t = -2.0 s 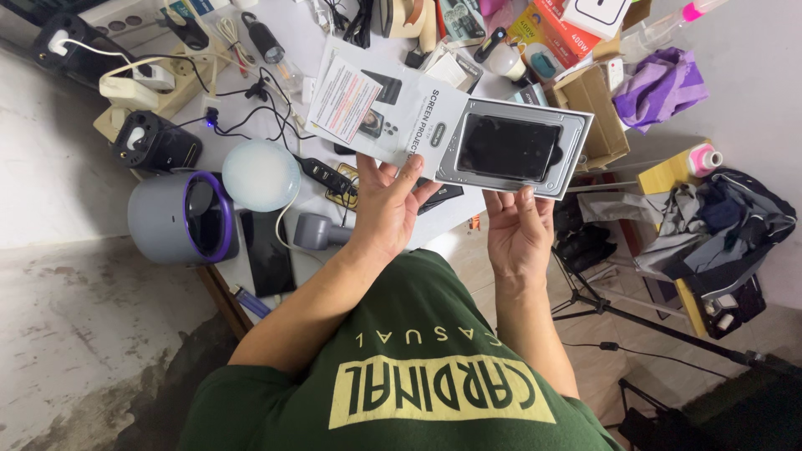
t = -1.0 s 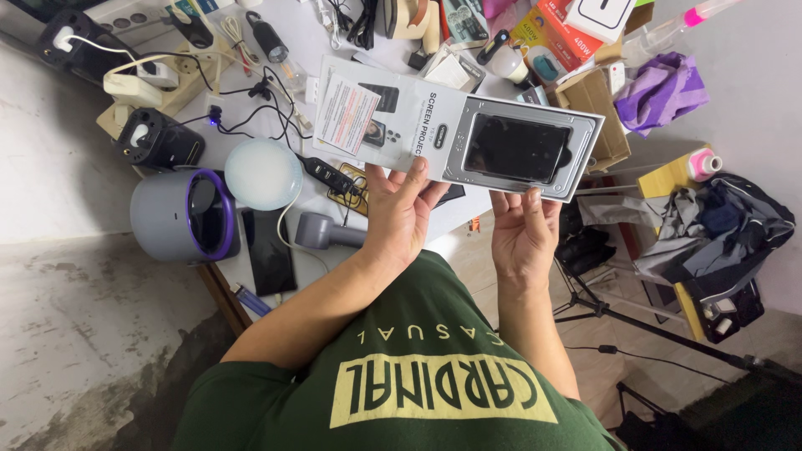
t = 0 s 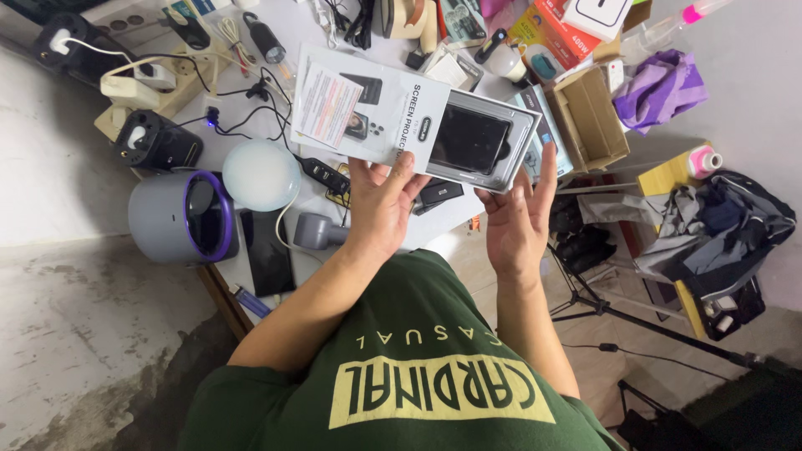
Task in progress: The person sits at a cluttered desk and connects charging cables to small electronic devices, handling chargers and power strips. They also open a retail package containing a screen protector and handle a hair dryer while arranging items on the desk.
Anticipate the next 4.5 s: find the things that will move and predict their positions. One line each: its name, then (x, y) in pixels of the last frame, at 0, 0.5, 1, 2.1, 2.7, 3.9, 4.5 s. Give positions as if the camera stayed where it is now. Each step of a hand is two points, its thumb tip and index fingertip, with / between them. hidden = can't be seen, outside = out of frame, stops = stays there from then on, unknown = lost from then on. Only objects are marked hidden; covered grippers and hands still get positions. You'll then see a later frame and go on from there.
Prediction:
white screen projector box sleeve: (370, 108) (377, 94) (351, 100) (388, 137) (423, 173) (397, 159) (413, 135)
white inner tray with black screen device: (474, 140) (472, 163) (439, 183) hidden hidden hidden hidden
left hand: (409, 160)/(377, 130) (409, 168)/(382, 111) (338, 171)/(386, 115) (393, 181)/(436, 146) (339, 171)/(376, 148) (360, 165)/(349, 143) (381, 156)/(371, 131)
right hand: (516, 191)/(547, 149) (506, 199)/(509, 190) (473, 218)/(474, 209) (441, 200)/(431, 178) (487, 208)/(488, 198) (449, 185)/(464, 144) (454, 156)/(464, 105)

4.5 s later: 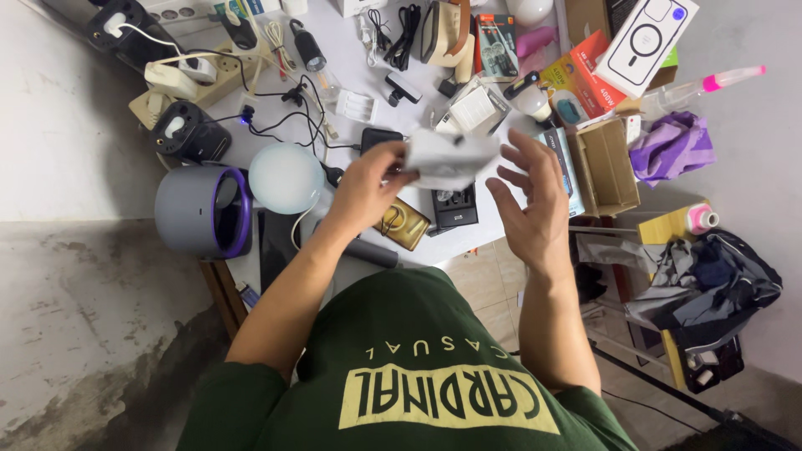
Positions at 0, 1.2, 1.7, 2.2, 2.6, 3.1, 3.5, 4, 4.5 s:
white screen projector box sleeve: (451, 157) outside outside outside outside outside outside outside hidden
black accessory tray: (455, 204) (455, 204) (455, 204) (455, 204) (455, 204) (455, 204) (455, 204) (444, 180) (446, 203)
bundled thick black cable: (403, 36) (403, 36) (410, 10) (408, 45) (408, 56) (396, 75) stops
small thin black cable: (376, 30) (376, 30) (376, 18) (379, 54) (379, 63) (373, 79) stops
small black and silver clip device: (402, 88) hidden hidden hidden hidden hidden (402, 110) (400, 118) (400, 118)
left hand: (416, 173)/(410, 147) outside outside outside outside outside (376, 4)/outside (349, 68)/(343, 55) (357, 231)/(356, 224)
right hand: (493, 183)/(512, 137) (373, 58)/(368, 22) (360, 41)/(361, 11) (365, 75)/(366, 48) (365, 88)/(367, 56) (373, 102)/(380, 71) (389, 123)/(398, 91) (426, 180)/(438, 154) (441, 233)/(472, 208)

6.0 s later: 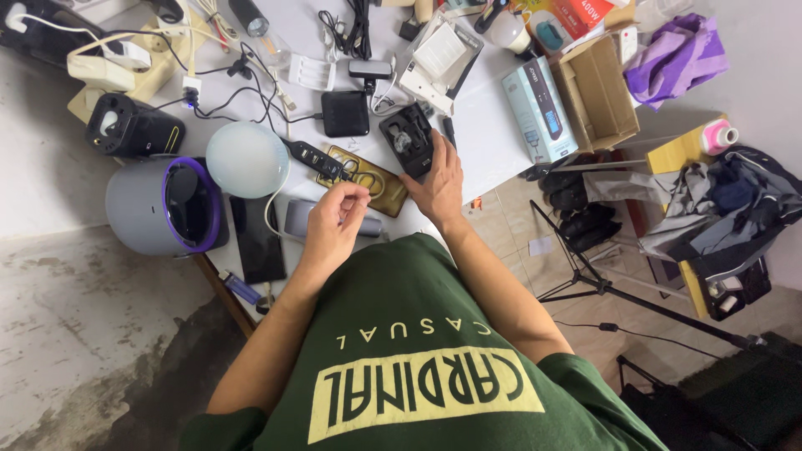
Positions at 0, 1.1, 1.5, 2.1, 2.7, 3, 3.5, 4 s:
grey hair dryer: (316, 220) (316, 220) (316, 220) (316, 220) (316, 220) (316, 220) (322, 205) (325, 202)
left hand: (365, 200)/(365, 194) (347, 184)/(349, 178) (349, 186)/(351, 178) (354, 187)/(356, 181) (306, 190)/(306, 186) (278, 202)/(280, 198) (274, 220)/(273, 217) (257, 255)/(237, 247)
right hand: (403, 179)/(437, 129) outside outside (635, 4)/(625, 5) (583, 61)/(583, 65) (433, 126)/(434, 126) (345, 220)/(344, 199) (346, 229)/(340, 203)

